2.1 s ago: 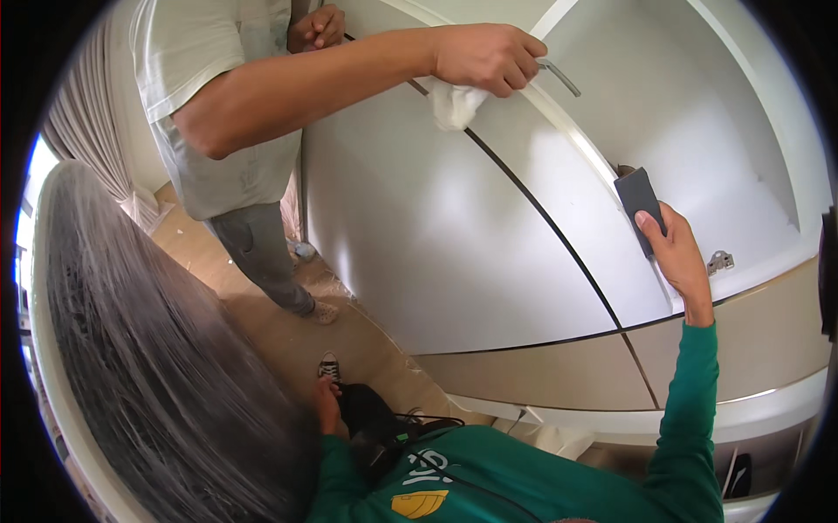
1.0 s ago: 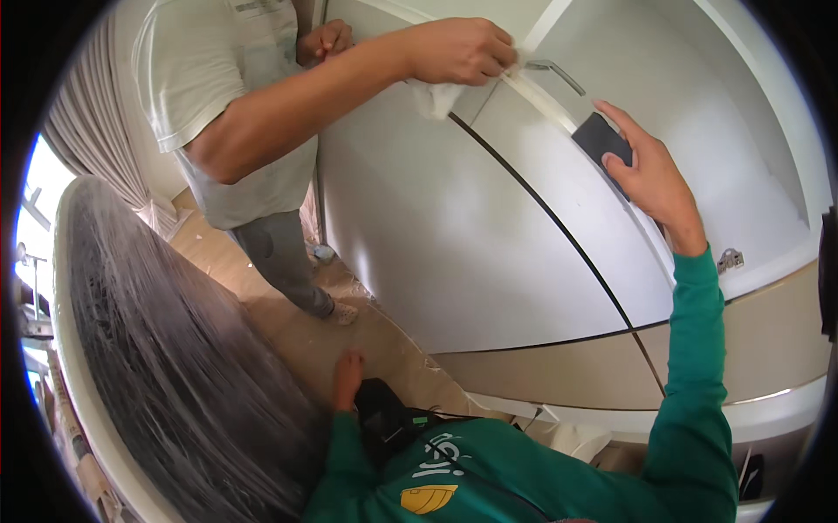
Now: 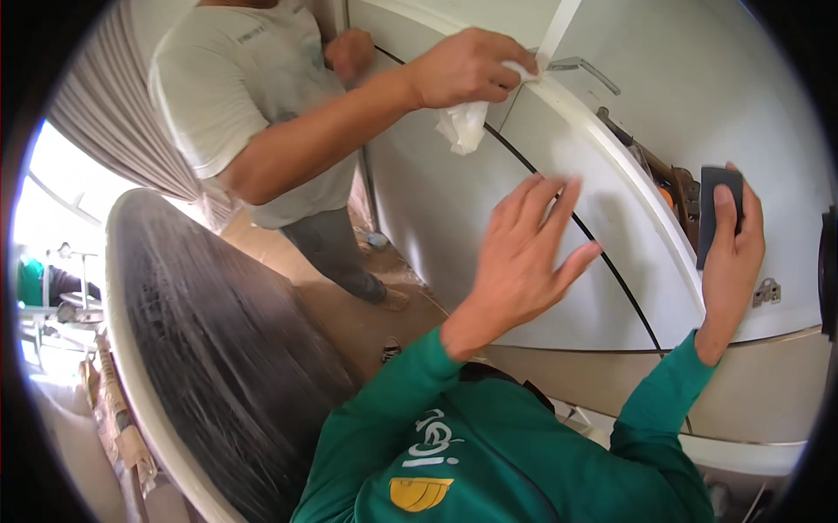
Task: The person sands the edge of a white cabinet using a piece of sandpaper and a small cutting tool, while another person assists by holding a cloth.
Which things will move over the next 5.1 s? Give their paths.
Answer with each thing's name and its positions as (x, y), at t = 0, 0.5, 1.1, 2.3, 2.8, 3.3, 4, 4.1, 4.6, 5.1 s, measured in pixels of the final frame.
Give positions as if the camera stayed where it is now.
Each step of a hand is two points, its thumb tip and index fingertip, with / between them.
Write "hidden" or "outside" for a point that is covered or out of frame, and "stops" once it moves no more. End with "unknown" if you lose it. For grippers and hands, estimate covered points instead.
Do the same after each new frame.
dark gray folded sandpaper: (719, 209) (779, 289) (798, 298) (762, 165) (718, 150) (718, 150) (718, 150) (718, 150) hidden hidden
flat metal cutting blade: hidden hidden hidden hidden hidden (773, 201) (750, 231) (738, 221) (647, 141) (618, 121)
left hand: (585, 249)/(563, 183) (623, 129)/(547, 100) (615, 136)/(544, 104) (669, 268)/(675, 241) (682, 276)/(685, 247) (683, 270)/(688, 244) (652, 279)/(670, 251) (648, 266)/(666, 244) (566, 140)/(510, 52) (612, 152)/(535, 64)
right hand: (723, 183)/(726, 168) (721, 231)/(717, 213) (728, 246)/(729, 220) (723, 190)/(725, 183) (704, 245)/(703, 251) (761, 218)/(763, 228) (755, 278)/(759, 236) (747, 257)/(755, 209) (671, 168)/(665, 127) (645, 142)/(636, 104)

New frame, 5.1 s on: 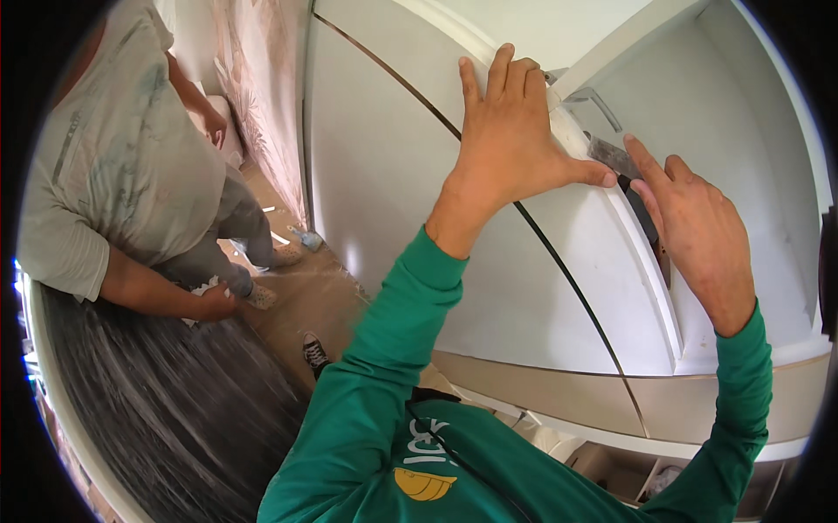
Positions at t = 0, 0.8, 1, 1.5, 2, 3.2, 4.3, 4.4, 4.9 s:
flat metal cutting blade: (618, 161) (617, 166) (617, 164) (611, 158) (606, 158) (602, 152) (587, 123) (597, 133) (601, 150)
left hand: (603, 189)/(534, 80) (600, 188)/(537, 91) (601, 184)/(539, 89) (602, 185)/(537, 86) (604, 191)/(536, 82) (607, 184)/(540, 88) (598, 162)/(536, 89) (598, 165)/(536, 89) (605, 188)/(537, 84)
right hand: (644, 189)/(640, 146) (647, 193)/(637, 151) (647, 191)/(635, 148) (643, 187)/(631, 144) (638, 185)/(629, 144) (635, 178)/(622, 137) (623, 154)/(620, 127) (632, 162)/(625, 129) (632, 180)/(622, 141)

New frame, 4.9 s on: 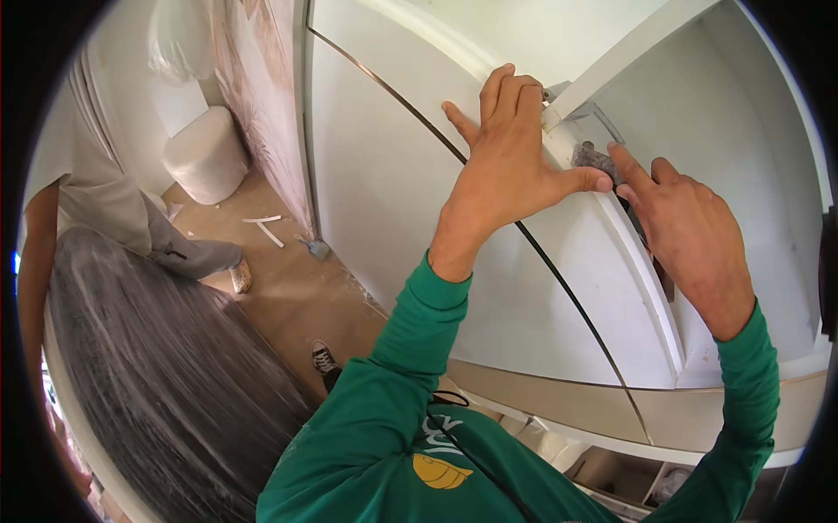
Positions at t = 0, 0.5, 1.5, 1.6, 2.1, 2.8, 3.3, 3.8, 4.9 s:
flat metal cutting blade: (601, 163) (592, 142) (601, 154) (601, 151) (596, 149) (600, 165) (597, 176) (585, 158) (682, 268)
left hand: (606, 202)/(534, 95) (596, 180)/(536, 97) (605, 183)/(543, 101) (604, 183)/(545, 102) (599, 178)/(546, 106) (587, 187)/(536, 94) (587, 193)/(543, 105) (580, 181)/(544, 104) (585, 374)/(604, 337)
right hand: (633, 194)/(623, 153) (627, 177)/(616, 135) (628, 185)/(620, 139) (629, 184)/(620, 139) (624, 183)/(616, 138) (621, 207)/(620, 163) (613, 215)/(612, 171) (608, 203)/(605, 159) (677, 311)/(695, 270)

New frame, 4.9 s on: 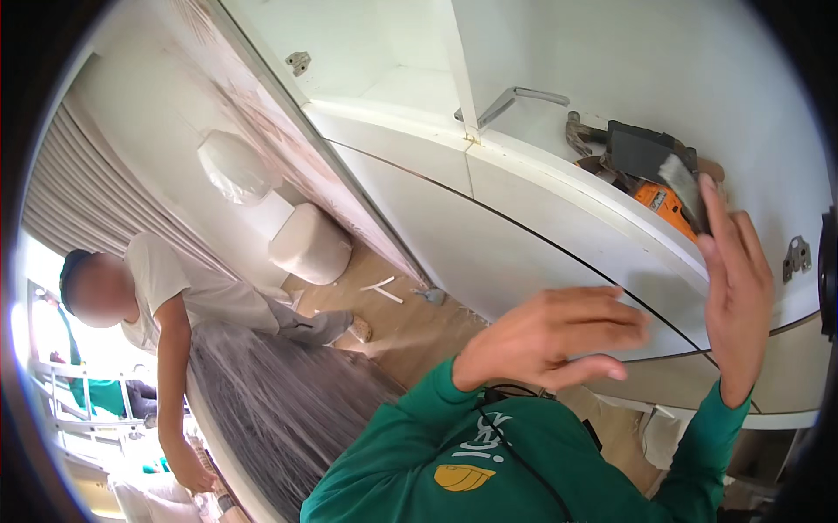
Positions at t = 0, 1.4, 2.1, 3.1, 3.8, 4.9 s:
dark gray folded sandpaper: (642, 150) (642, 150) (642, 150) (622, 147) (500, 68) (530, 143)
flat metal cutting blade: (687, 191) (609, 133) (682, 356) (674, 392) (671, 396) (609, 383)
left hand: (607, 348)/(621, 303) (441, 143)/(435, 110) (577, 215)/(524, 152) (623, 171)/(614, 115) (549, 89)/(509, 65) (534, 159)/(541, 136)
right hand: (707, 244)/(701, 185) (645, 178)/(635, 112) (691, 362)/(657, 315) (675, 408)/(659, 372) (672, 407)/(654, 373) (606, 405)/(598, 366)

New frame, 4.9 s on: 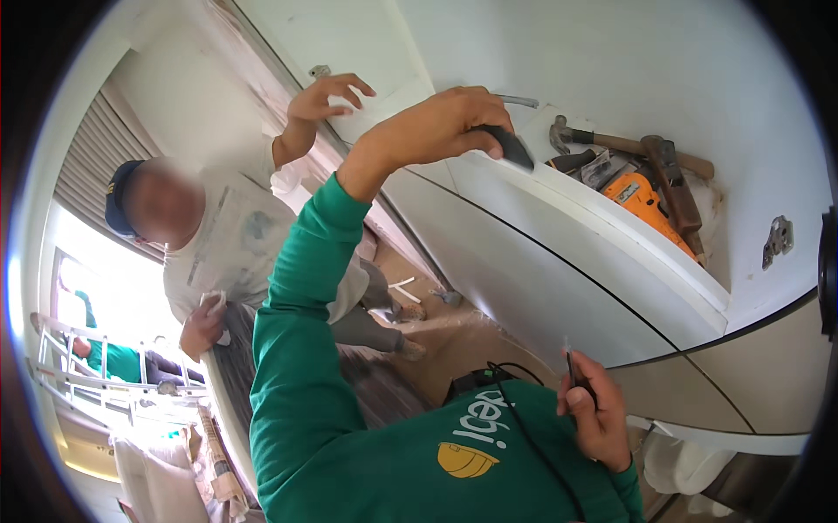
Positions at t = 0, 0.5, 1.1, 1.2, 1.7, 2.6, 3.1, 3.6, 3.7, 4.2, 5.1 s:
dark gray folded sandpaper: (505, 144) (542, 163) (518, 256) (503, 253) (567, 268) (566, 156) (532, 147) (554, 162) (544, 152) (513, 130) (525, 149)
flat metal cutting blade: (575, 371) (638, 150) hidden hidden hidden hidden hidden hidden hidden hidden hidden
left hand: (504, 157)/(512, 137) (529, 169)/(532, 158) (511, 254)/(521, 244) (501, 250)/(515, 236) (538, 279)/(543, 257) (422, 102)/(431, 117) (416, 103)/(418, 123) (503, 192)/(465, 127) stops
right hand: (569, 393)/(566, 354) (655, 182)/(660, 164) (540, 263)/(555, 234) (522, 271)/(537, 243) (559, 246)/(566, 228) (564, 167)/(581, 161) (532, 158)/(554, 157) (540, 161)/(566, 159) (533, 156)/(557, 152) (517, 145)/(546, 146) (510, 148)/(539, 152)

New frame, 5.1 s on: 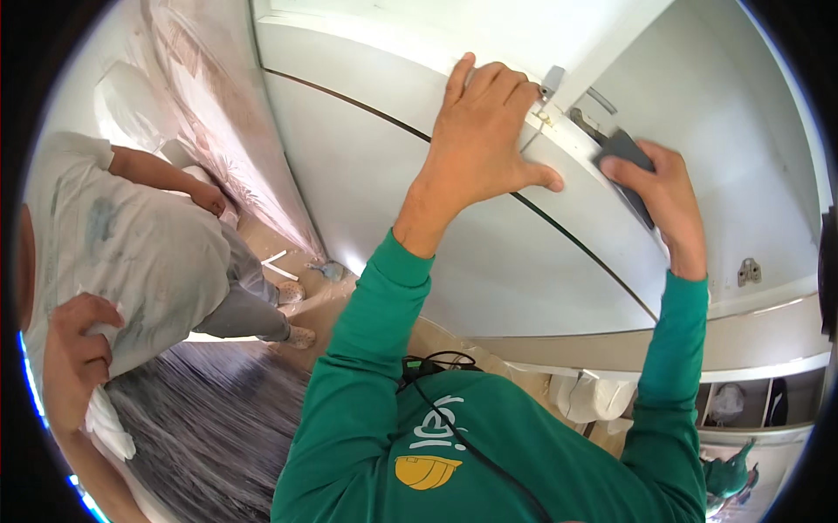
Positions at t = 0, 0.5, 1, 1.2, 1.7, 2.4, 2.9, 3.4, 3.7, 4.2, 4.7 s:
dark gray folded sandpaper: (627, 166) (602, 139) (595, 144) (643, 197) (688, 268) (716, 266) (706, 223) (666, 223) (672, 233) (710, 267) (631, 162)
left hand: (558, 183)/(539, 98) (557, 182)/(541, 101) (541, 176)/(524, 92) (525, 171)/(508, 84) (501, 162)/(483, 77) (621, 260)/(610, 169) (705, 234)/(695, 201) (665, 245)/(667, 219) (666, 251)/(666, 225) (696, 264)/(701, 242) (629, 156)/(635, 142)
right hand: (603, 154)/(606, 159) (596, 150)/(607, 157) (584, 153)/(599, 154) (615, 191)/(624, 185) (680, 276)/(687, 258) (698, 280)/(694, 287) (606, 328)/(628, 312) (582, 388)/(596, 380) (589, 396)/(604, 383) (735, 284)/(739, 264) (657, 212)/(663, 204)

